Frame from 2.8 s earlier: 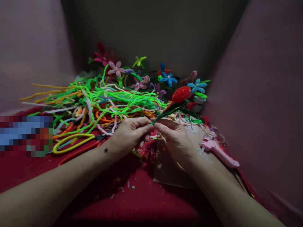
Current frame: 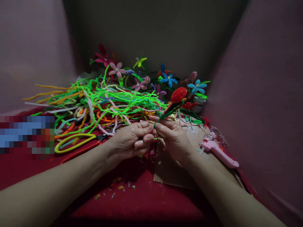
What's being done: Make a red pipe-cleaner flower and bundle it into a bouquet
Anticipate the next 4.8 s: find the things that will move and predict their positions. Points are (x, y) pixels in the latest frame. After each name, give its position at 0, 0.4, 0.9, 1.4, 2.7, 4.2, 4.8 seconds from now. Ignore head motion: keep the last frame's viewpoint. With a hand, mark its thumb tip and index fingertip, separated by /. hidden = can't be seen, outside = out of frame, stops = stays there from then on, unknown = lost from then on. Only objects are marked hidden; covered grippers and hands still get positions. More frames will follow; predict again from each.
red pipe-cleaner tulip with green leaf: (168, 110) (171, 112) (170, 112) (172, 106) (156, 111) (180, 106) (175, 109)
left hand: (156, 127)/(155, 131) (156, 132)/(158, 133) (155, 130)/(153, 137) (159, 131)/(155, 135) (148, 116)/(154, 116) (156, 123)/(156, 129) (160, 128)/(159, 126)
right hand: (157, 125)/(151, 120) (156, 126)/(155, 125) (156, 124)/(151, 123) (158, 122)/(156, 128) (149, 136)/(142, 140) (169, 115)/(164, 117) (165, 117)/(164, 125)

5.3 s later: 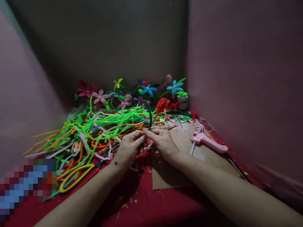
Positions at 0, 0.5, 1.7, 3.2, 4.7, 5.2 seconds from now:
red pipe-cleaner tulip with green leaf: (154, 117) (149, 114) (152, 118) (149, 117) (151, 118) (149, 119)
left hand: (149, 136)/(149, 140) (147, 134)/(146, 136) (142, 136)/(143, 141) (144, 135)/(142, 141) stops
right hand: (144, 130)/(146, 142) (144, 132)/(145, 140) (143, 134)/(140, 137) (144, 132)/(145, 140) (145, 132)/(143, 134) (143, 133)/(142, 140)

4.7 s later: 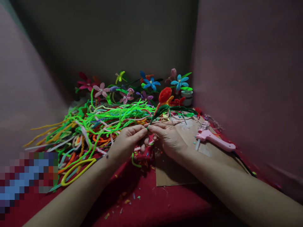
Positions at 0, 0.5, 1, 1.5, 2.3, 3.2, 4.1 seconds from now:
right hand: (149, 127)/(147, 129) (148, 127)/(147, 135) (149, 129)/(145, 130) (147, 128)/(143, 131) (147, 128)/(146, 132) (146, 129)/(146, 135) (145, 131)/(147, 135)

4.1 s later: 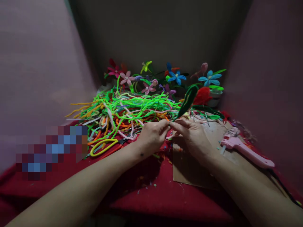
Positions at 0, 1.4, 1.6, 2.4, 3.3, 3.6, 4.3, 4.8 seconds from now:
red pipe-cleaner tulip with green leaf: (187, 108) (184, 109) (190, 110) (184, 107) (185, 105) (183, 103) (185, 101) (186, 105)
left hand: (170, 129)/(168, 135) (172, 126)/(172, 132) (173, 131)/(173, 135) (171, 127)/(172, 131) (173, 128)/(173, 131) (176, 125)/(174, 128) (174, 123)/(172, 129) (172, 119)/(172, 124)
right hand: (171, 123)/(171, 128) (171, 123)/(167, 122) (172, 123)/(171, 126) unknown

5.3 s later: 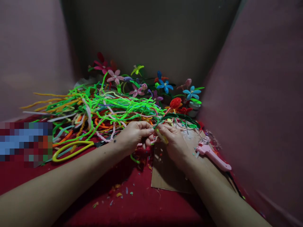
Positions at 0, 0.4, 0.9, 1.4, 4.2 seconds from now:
red pipe-cleaner tulip with green leaf: (166, 115) (165, 115) (169, 117) (171, 120) (171, 126)
scissors with yellow and red handles: (82, 151) (82, 151) (82, 151) (82, 151) (142, 157)
small yellowish tape roll: (162, 136) (166, 137) (167, 138) hidden (169, 138)
left hand: (157, 131)/(153, 135) (153, 135)/(153, 131) (155, 134)/(155, 135) (160, 134)/(156, 136) (150, 165)/(150, 163)
right hand: (158, 126)/(156, 132) (157, 129)/(157, 130) (158, 131)/(159, 130) (157, 133)/(159, 135) (166, 123)/(164, 133)

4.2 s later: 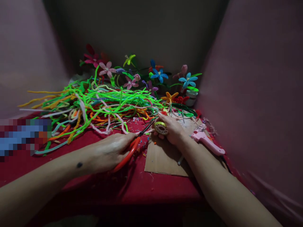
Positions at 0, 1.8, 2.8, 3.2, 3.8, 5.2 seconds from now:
red pipe-cleaner tulip with green leaf: (162, 115) (159, 118) (157, 117) (157, 118) stops
scissors with yellow and red handles: (132, 145) (105, 150) (95, 144) stops
small yellowish tape roll: (161, 127) (157, 129) (154, 129) (154, 128) (154, 129) hidden
left hand: (140, 152)/(140, 151) (119, 136)/(122, 134) (148, 124)/(146, 127) (145, 125)/(145, 128) (146, 130)/(151, 124) (142, 133)/(138, 136)
right hand: (157, 112)/(156, 122) (154, 123)/(149, 126) (152, 116)/(146, 131) (152, 115)/(144, 127) (151, 115)/(149, 133) (156, 133)/(155, 134)

